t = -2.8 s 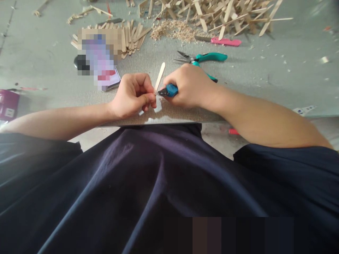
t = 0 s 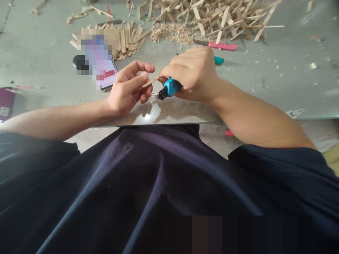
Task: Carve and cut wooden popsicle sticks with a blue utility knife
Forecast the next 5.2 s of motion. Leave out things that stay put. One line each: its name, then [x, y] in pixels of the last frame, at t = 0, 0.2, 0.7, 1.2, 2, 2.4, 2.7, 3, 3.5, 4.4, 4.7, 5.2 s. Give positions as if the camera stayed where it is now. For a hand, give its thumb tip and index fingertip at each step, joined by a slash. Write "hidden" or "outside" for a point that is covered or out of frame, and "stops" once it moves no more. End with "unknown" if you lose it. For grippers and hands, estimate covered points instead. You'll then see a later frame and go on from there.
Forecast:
blue utility knife: [171, 87] [169, 85] [168, 83] [168, 79] [169, 80] [169, 80] [170, 85] [170, 85] [168, 80] [170, 79] [170, 79] [171, 83]
notched wooden popsicle stick: [150, 83] [153, 79] [146, 70] [150, 75] [151, 78] [151, 78] [154, 82] [156, 82] [153, 76] [152, 76] [152, 77] [155, 81]
left hand: [154, 73]/[150, 72] [160, 78]/[150, 79] [146, 66]/[140, 80] [152, 76]/[144, 89] [156, 78]/[143, 91] [154, 78]/[142, 91] [160, 84]/[146, 97] [162, 84]/[146, 98] [158, 77]/[144, 92] [153, 75]/[144, 92] [155, 74]/[143, 92] [160, 83]/[147, 99]
right hand: [153, 84]/[160, 84] [149, 92]/[156, 88] [158, 91]/[170, 86] [160, 85]/[168, 84] [161, 87]/[169, 85] [161, 87]/[170, 86] [156, 91]/[174, 88] [156, 92]/[174, 88] [158, 85]/[171, 84] [160, 85]/[173, 83] [159, 87]/[172, 84] [160, 90]/[174, 87]

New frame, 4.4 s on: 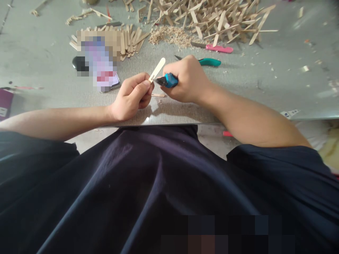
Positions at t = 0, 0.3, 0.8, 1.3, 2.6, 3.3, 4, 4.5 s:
blue utility knife: [169, 80] [170, 81] [170, 85] [170, 82] [156, 127] [176, 68] [169, 79] [168, 77]
notched wooden popsicle stick: [151, 78] [151, 78] [154, 83] [149, 74] [144, 64] [147, 67] [152, 75] [152, 76]
left hand: [153, 77]/[143, 93] [155, 76]/[142, 93] [160, 85]/[147, 100] [156, 74]/[143, 92] [151, 62]/[141, 82] [153, 68]/[148, 83] [161, 78]/[154, 89] [157, 82]/[154, 91]
right hand: [160, 86]/[172, 84] [158, 88]/[171, 86] [160, 91]/[173, 89] [160, 87]/[172, 87] [158, 127]/[159, 131] [162, 77]/[173, 77] [166, 85]/[160, 83] [166, 84]/[160, 83]

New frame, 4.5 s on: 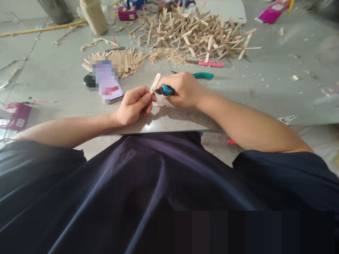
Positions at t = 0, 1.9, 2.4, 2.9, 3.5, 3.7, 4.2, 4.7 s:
notched wooden popsicle stick: [152, 90] [154, 91] [154, 93] [154, 94] [154, 96] stops

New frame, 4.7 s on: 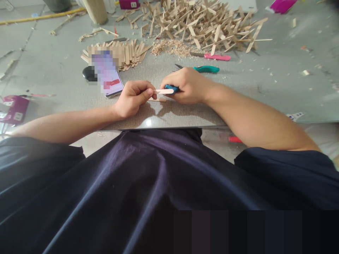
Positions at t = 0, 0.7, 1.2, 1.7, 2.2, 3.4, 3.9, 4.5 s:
blue utility knife: [174, 88] [175, 89] [174, 90] [175, 89] [174, 90] [175, 91] [174, 94] [174, 98]
notched wooden popsicle stick: [157, 91] [158, 92] [158, 93] [158, 92] [158, 93] [159, 94] [159, 96] [161, 103]
left hand: [158, 90]/[154, 101] [159, 92]/[154, 102] [158, 92]/[152, 103] [157, 93]/[152, 103] [158, 92]/[152, 103] [158, 94]/[153, 104] [160, 95]/[154, 106] [162, 101]/[154, 110]

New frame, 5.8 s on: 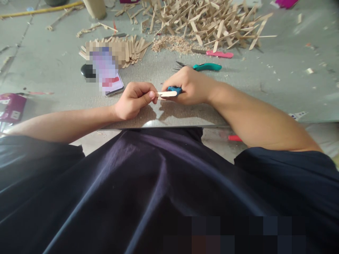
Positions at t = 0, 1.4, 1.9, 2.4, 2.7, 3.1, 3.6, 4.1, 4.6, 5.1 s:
blue utility knife: hidden [181, 83] [172, 90] [175, 85] [174, 89] [174, 90] [175, 87] [169, 79] [157, 78] [157, 78]
notched wooden popsicle stick: [159, 94] [159, 80] [152, 89] [159, 86] [162, 94] [163, 95] [161, 93] [154, 74] [150, 71] [144, 61]
notched wooden popsicle stick: [160, 99] [160, 99] [160, 99] [160, 99] [160, 99] [160, 99] [160, 99] [160, 99] [152, 100] [167, 67]
left hand: [160, 95]/[152, 105] [160, 89]/[154, 92] [161, 97]/[151, 96] [160, 92]/[151, 93] [163, 98]/[152, 97] [167, 98]/[153, 96] [166, 95]/[152, 95] [154, 80]/[145, 78] [151, 74]/[141, 76] [144, 67]/[133, 72]

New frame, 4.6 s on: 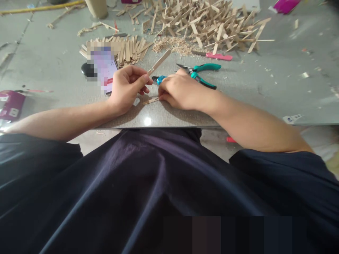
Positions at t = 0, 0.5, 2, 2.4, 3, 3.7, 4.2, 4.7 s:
notched wooden popsicle stick: [151, 71] [145, 61] [156, 73] [156, 74] [155, 74] [159, 71] [161, 74] [170, 62]
notched wooden popsicle stick: [153, 100] [167, 68] [156, 65] [155, 66] [154, 67] [157, 64] [159, 69] [169, 64]
left hand: [152, 74]/[142, 77] [145, 67]/[134, 72] [155, 86]/[147, 83] [157, 86]/[147, 83] [150, 72]/[139, 80] [131, 64]/[125, 54] unknown
right hand: [155, 99]/[160, 98] [158, 77]/[168, 76] [150, 80]/[159, 77] [150, 81]/[158, 78] [152, 79]/[160, 78] [158, 73]/[164, 73] [166, 74]/[163, 74] [170, 70]/[165, 66]

